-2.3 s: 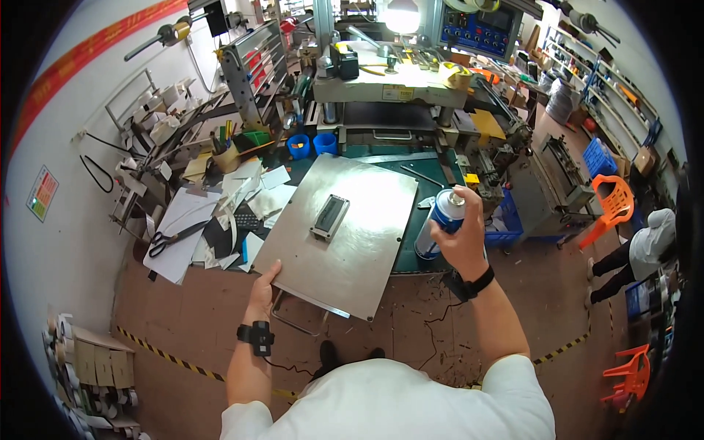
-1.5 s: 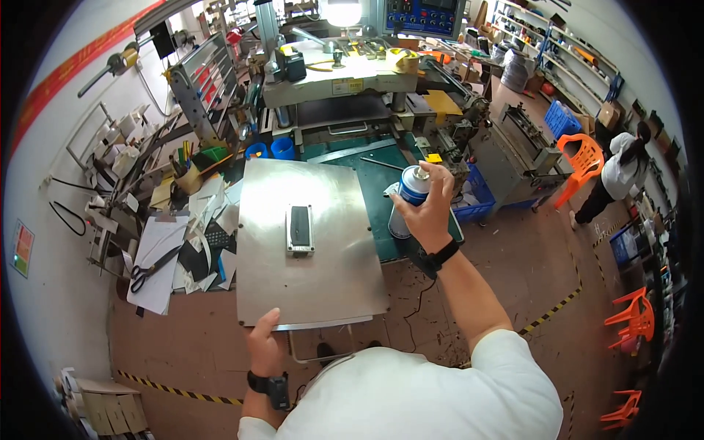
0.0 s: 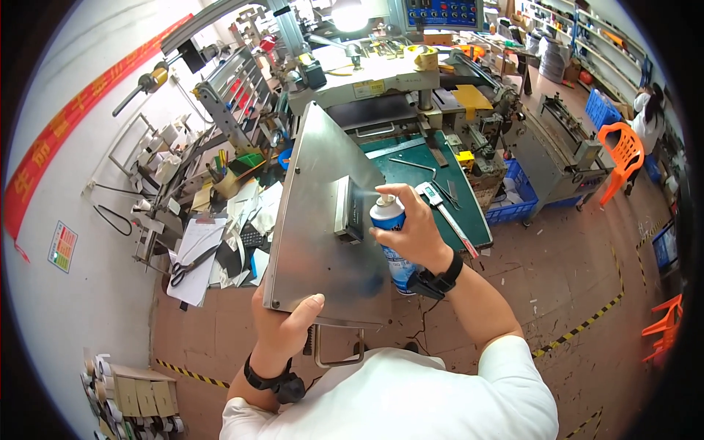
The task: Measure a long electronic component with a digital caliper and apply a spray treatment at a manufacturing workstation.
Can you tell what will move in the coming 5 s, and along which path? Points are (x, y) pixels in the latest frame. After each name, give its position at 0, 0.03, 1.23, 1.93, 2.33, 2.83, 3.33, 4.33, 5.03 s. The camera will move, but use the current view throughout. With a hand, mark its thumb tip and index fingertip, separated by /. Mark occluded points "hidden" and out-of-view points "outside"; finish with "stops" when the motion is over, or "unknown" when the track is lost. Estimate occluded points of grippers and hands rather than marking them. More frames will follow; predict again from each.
blue aerosol spray can: (394, 244) (394, 246) (253, 271) (164, 255) (174, 260) stops
metal die plate with blue rails and handle: (326, 220) (324, 221) (285, 249) (314, 239) (286, 235) (352, 207) (433, 215) (374, 158) (377, 142)
left hand: (314, 297)/(306, 276) (315, 298)/(307, 276) (297, 298)/(298, 287) (316, 308)/(318, 289) (280, 281)/(281, 262) (349, 275)/(375, 275) (377, 262)/(403, 260) (324, 178)/(330, 184) (319, 163)/(317, 160)
right hand: (378, 230)/(382, 191) (379, 235)/(382, 195) (189, 250)/(225, 155) (167, 277)/(156, 237) (273, 342)/(284, 339) (341, 348)/(349, 371) (482, 205)/(469, 206) (432, 151)/(426, 163) (444, 151)/(431, 159)

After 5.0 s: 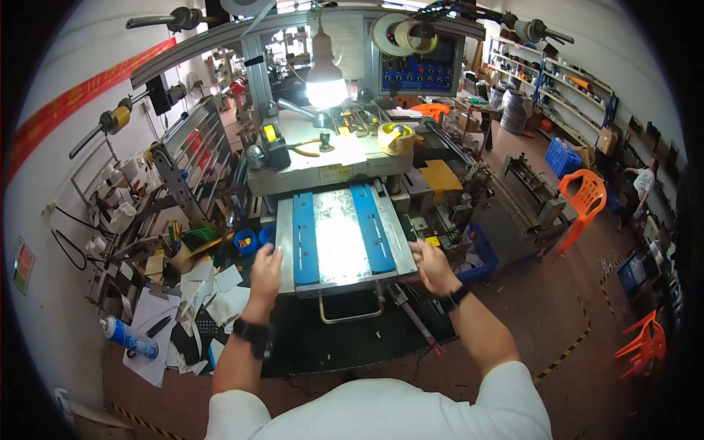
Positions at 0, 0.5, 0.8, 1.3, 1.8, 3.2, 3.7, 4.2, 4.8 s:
metal die plate with blue rails and handle: (341, 236) (340, 236) (340, 218) (351, 191) (347, 192) (328, 194) stops
left hand: (278, 255)/(275, 249) (358, 299)/(354, 279) (342, 246)/(336, 229) (333, 188)/(323, 166) (330, 183)/(323, 164) (288, 266)/(283, 237) (261, 358)/(244, 335) (265, 358)/(250, 337) (265, 358)/(252, 340)
right hand: (411, 244)/(396, 250) (378, 307)/(368, 315) (368, 264)/(361, 278) (386, 187)/(384, 199) (369, 186)/(370, 200) (437, 302)/(430, 302) (397, 279)/(388, 270) (428, 285)/(413, 280) (435, 315)/(423, 312)

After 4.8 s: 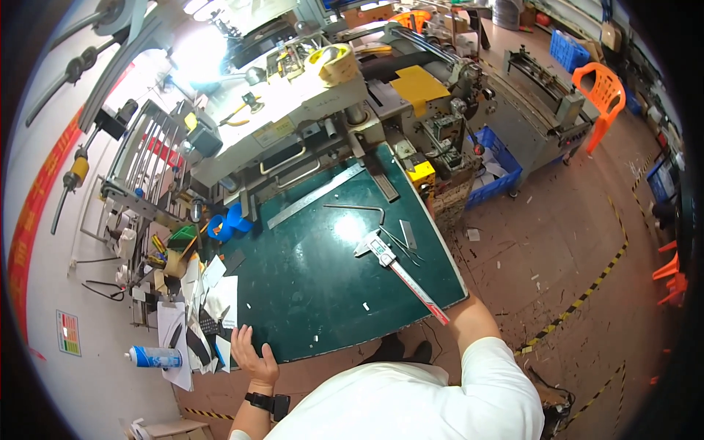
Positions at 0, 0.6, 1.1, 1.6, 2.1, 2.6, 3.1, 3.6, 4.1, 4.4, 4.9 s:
right hand: (450, 255)/(437, 253) (424, 226)/(416, 229) (488, 250)/(483, 255) (461, 332)/(462, 329) (272, 433)/(281, 427) (170, 409)/(166, 395) (157, 409)/(155, 396) (137, 379)/(142, 366) (126, 357)/(129, 346) (128, 333)/(132, 324) (145, 310)/(146, 305)

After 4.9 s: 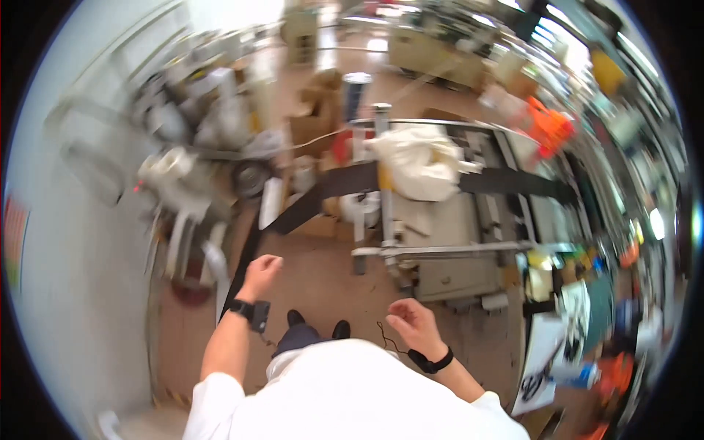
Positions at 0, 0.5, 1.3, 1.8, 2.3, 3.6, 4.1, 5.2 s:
blue aerosol spray can: (574, 374) (574, 374) (569, 373) (570, 374) (566, 375) (553, 266) (570, 220) (499, 264)
long black material strip: (357, 178) (470, 181) (481, 180) (461, 175) (445, 176) (473, 176) stops
left hand: (276, 262)/(277, 264) (322, 182)/(317, 187) (319, 178)/(304, 181) (309, 171)/(292, 177) (302, 169)/(290, 180) (327, 179)/(319, 190) (331, 180)/(321, 189) (337, 177)/(327, 187)
right hand: (390, 316)/(393, 305) (442, 317)/(447, 316) (580, 375)/(597, 387) (575, 369)/(596, 375) (572, 373)/(594, 379) (569, 236)/(598, 218) (583, 197)/(604, 202) (500, 233)/(526, 205)

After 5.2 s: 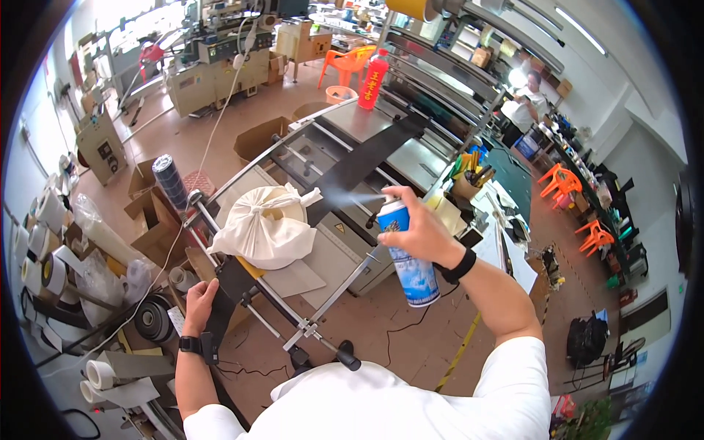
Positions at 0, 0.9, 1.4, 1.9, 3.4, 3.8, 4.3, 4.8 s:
blue aerosol spray can: (407, 253) (516, 245) stops
long black material strip: (330, 192) (325, 188) (326, 178) stops
left hand: (215, 281)/(215, 295) (198, 297)/(201, 305) (264, 376)/(256, 379) (454, 393)/(457, 352) (559, 381)/(556, 383) (564, 357)/(560, 361) (512, 310)/(505, 319) (498, 320)/(487, 323)
right hand: (388, 228)/(394, 184) (507, 235)/(545, 214) (507, 237)/(544, 225) (581, 300)/(575, 283) (549, 346)/(552, 345) (549, 329)/(552, 328) (545, 323)/(543, 325) (539, 285)/(537, 286)

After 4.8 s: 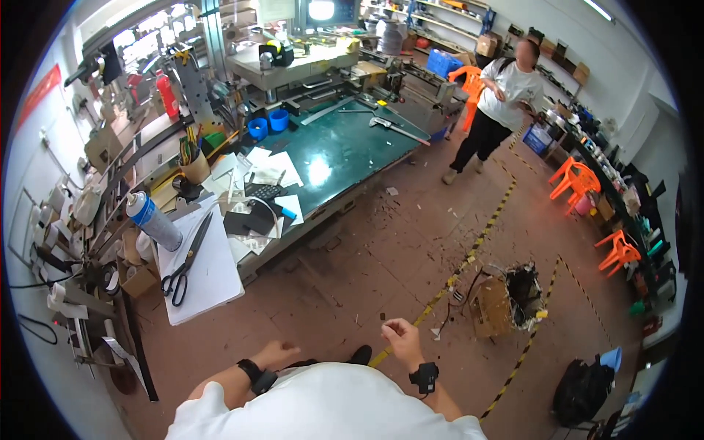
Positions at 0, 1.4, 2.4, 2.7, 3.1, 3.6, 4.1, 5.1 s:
long black material strip: (116, 181) (116, 181) (116, 181) (116, 181) (116, 181) (116, 181) (116, 181) (107, 246)
left hand: (298, 351)/(293, 349) outside unknown
right hand: (385, 327)/(384, 326) (301, 378)/(304, 374) (307, 343)/(311, 342) (282, 357)/(286, 353) (214, 373)/(218, 367) (104, 241)/(107, 217) (160, 141)/(176, 122) (104, 183)/(106, 172)

